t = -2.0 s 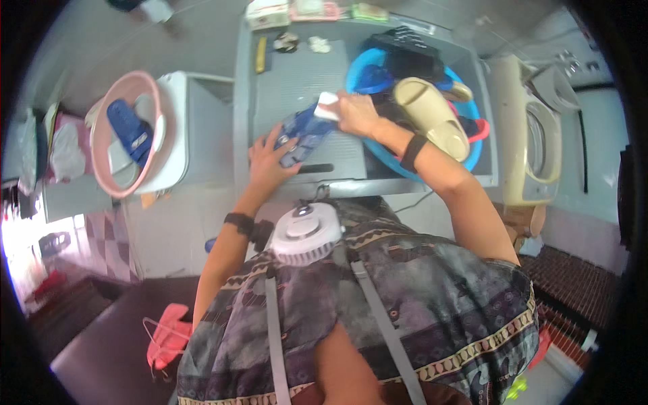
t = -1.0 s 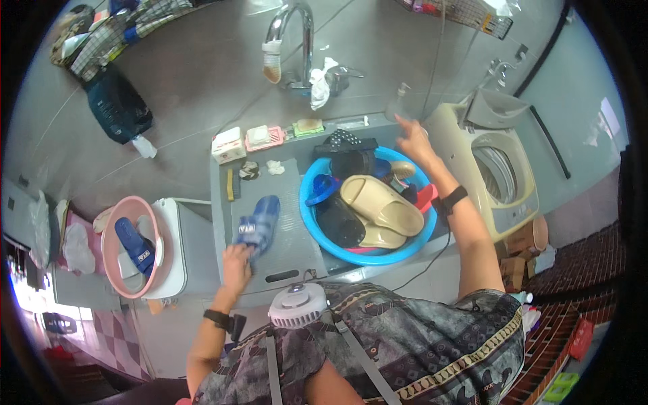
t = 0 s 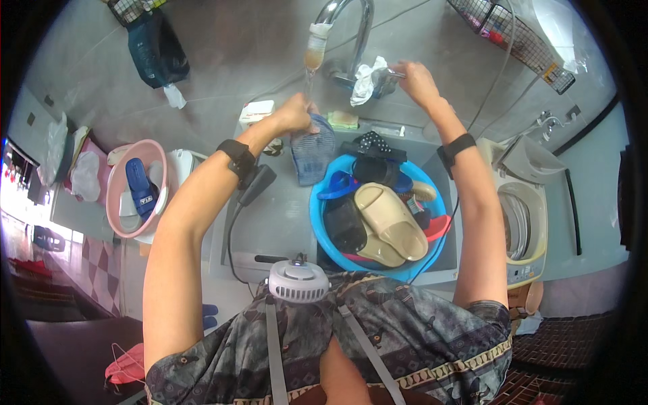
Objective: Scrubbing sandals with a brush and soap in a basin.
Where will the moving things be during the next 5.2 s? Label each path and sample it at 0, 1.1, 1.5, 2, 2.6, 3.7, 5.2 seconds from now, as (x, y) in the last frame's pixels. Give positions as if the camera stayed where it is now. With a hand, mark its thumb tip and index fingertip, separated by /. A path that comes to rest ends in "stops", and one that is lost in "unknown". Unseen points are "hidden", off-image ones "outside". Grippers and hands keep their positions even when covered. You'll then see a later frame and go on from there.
blue slide sandal: (313, 150) (300, 167) (301, 168) (304, 169) (305, 166) (298, 160) (291, 149)
left hand: (316, 132)/(316, 119) (303, 131)/(302, 125) (306, 138)/(308, 124) (319, 131)/(320, 123) (318, 141)/(320, 124) (301, 136)/(299, 130) (279, 139)/(277, 138)
right hand: (400, 78)/(388, 66) (305, 123)/(302, 121) (308, 124)/(306, 122) (312, 124)/(314, 120) (315, 127)/(320, 120) (306, 136)/(311, 119) (305, 148)/(304, 136)

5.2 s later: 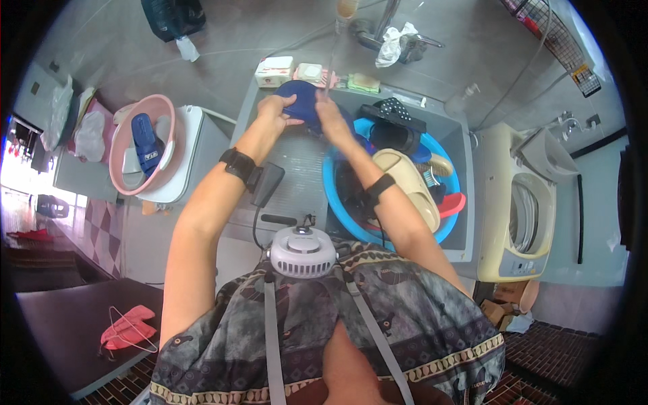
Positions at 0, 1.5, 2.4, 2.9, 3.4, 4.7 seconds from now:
blue slide sandal: (309, 106) (327, 110) (327, 111) (311, 101) (318, 101) (323, 111)
left hand: (298, 95)/(296, 95) (324, 97)/(330, 85) (321, 89)/(317, 79) (302, 85)/(298, 80) (308, 99)/(316, 93) (326, 102)/(318, 94)
right hand: (324, 107)/(324, 94) (321, 121)/(328, 112) (330, 108)/(339, 105) (328, 93)/(311, 94) (332, 102)/(318, 101) (324, 129)/(323, 118)

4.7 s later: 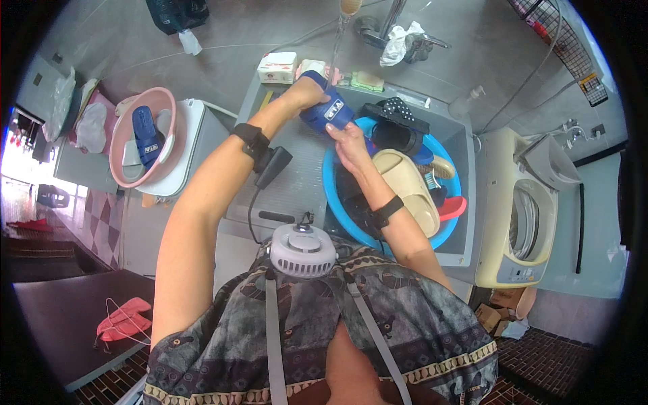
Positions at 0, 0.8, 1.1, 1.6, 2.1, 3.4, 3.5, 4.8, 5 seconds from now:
blue slide sandal: (326, 108) (314, 113) (315, 112) (321, 112) (309, 102) (307, 116) (311, 117) (325, 113) (328, 113)
left hand: (329, 99)/(321, 91) (330, 110)/(321, 108) (314, 132)/(313, 117) (319, 132)/(314, 120) (313, 107)/(309, 103) (293, 92)/(292, 96) (296, 91)/(295, 96) (290, 106)/(287, 103) (294, 105)/(293, 106)
right hand: (326, 127)/(325, 115) (337, 105)/(325, 104) (337, 105)/(326, 104) (335, 97)/(325, 102) (327, 104)/(321, 96) (343, 116)/(338, 116) (347, 116)/(342, 115) (367, 108)/(362, 107) (368, 109)/(363, 106)

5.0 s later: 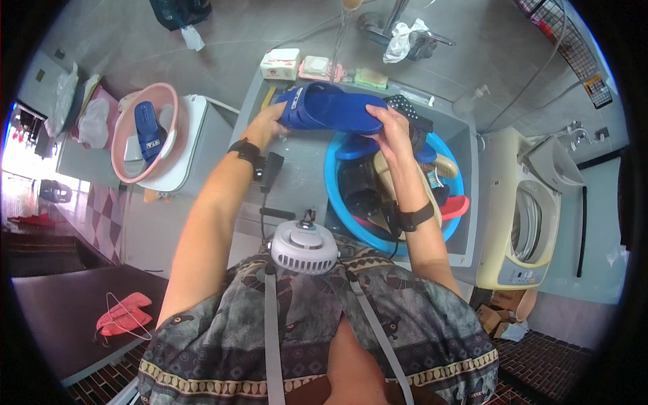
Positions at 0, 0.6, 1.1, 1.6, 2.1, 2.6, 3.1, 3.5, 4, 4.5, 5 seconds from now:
blue slide sandal: (330, 109) (340, 98) (353, 102) (340, 108) (301, 102) (306, 106) (362, 111) (364, 113) (283, 98) (253, 100) (177, 125)
left hand: (296, 101)/(295, 102) (300, 77)/(328, 84) (309, 89)/(332, 93) (298, 94)/(305, 97) (266, 92)/(268, 92) (267, 86)/(272, 93) (321, 94)/(327, 97) (327, 92)/(333, 99) (263, 89)/(266, 77) (224, 104)/(224, 91) (169, 136)/(173, 133)
right hand: (369, 106)/(364, 103) (366, 107)/(372, 96) (388, 110)/(389, 98) (383, 114)/(380, 108) (336, 115)/(342, 102) (362, 107)/(350, 105) (422, 113)/(413, 106) (420, 117)/(413, 110) (427, 66)/(445, 34) (427, 68)/(440, 41) (424, 156)/(449, 126)

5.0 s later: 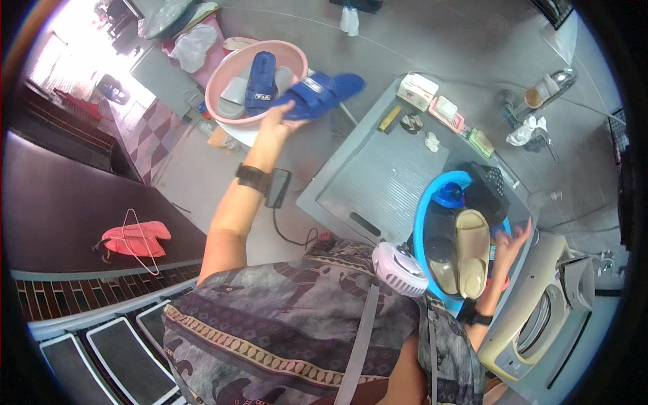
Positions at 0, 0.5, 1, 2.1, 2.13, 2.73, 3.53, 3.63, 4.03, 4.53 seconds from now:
blue slide sandal: (318, 95) (269, 80) (272, 75) stops
white scrub brush: (493, 252) (493, 252) (493, 252) (493, 252) (493, 252) (493, 252) (494, 253) (495, 253) (495, 254) (477, 236)
beige slide sandal: (472, 252) (472, 252) (479, 251) (494, 240) (493, 233) (390, 189) (380, 187) (381, 186) (384, 187) (387, 191)
left hand: (295, 99)/(295, 97) (242, 87)/(243, 92) (239, 97)/(237, 97) (322, 168)/(325, 167) (322, 169)/(326, 167) (352, 176)/(355, 170) (346, 188)/(344, 182) (345, 185)/(344, 184) (349, 183)/(349, 185) (355, 183)/(353, 189)
right hand: (502, 234)/(530, 220) (473, 260)/(498, 247) (465, 260)/(477, 249) (492, 251)/(492, 248) (490, 246)/(490, 242) (390, 195)/(396, 178) (477, 229)/(475, 222) (479, 236)/(478, 228) (501, 260)/(504, 256) (493, 247)/(501, 250)

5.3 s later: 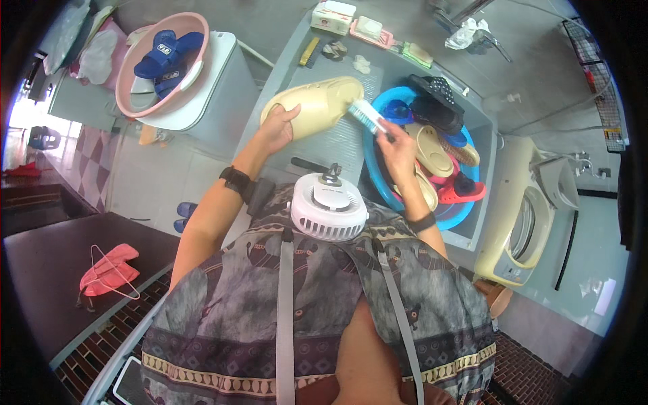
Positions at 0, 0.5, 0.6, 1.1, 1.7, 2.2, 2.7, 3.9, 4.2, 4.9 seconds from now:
white scrub brush: (367, 115) (340, 118) (352, 120) (318, 96) (320, 105) (299, 98) (294, 98) (313, 94) (310, 93) (304, 95)
beige slide sandal: (312, 107) (300, 106) (301, 111) (304, 127) (300, 131) (305, 129) (302, 129) (306, 127) (306, 127) (291, 120)
left hand: (299, 105)/(306, 102) (294, 106)/(301, 103) (291, 101)/(300, 101) (294, 110)/(305, 111) (292, 112)/(304, 114) (280, 106)/(303, 112) (256, 101)/(304, 108) (259, 102)/(305, 108) (276, 106)/(303, 112) (303, 133)/(299, 124)
right hand: (382, 135)/(384, 122) (345, 139)/(352, 122) (353, 133)/(362, 112) (325, 116)/(316, 95) (333, 123)/(318, 102) (312, 121)/(300, 103) (311, 121)/(299, 106) (325, 123)/(311, 108) (324, 117)/(318, 101) (311, 119)/(307, 93)

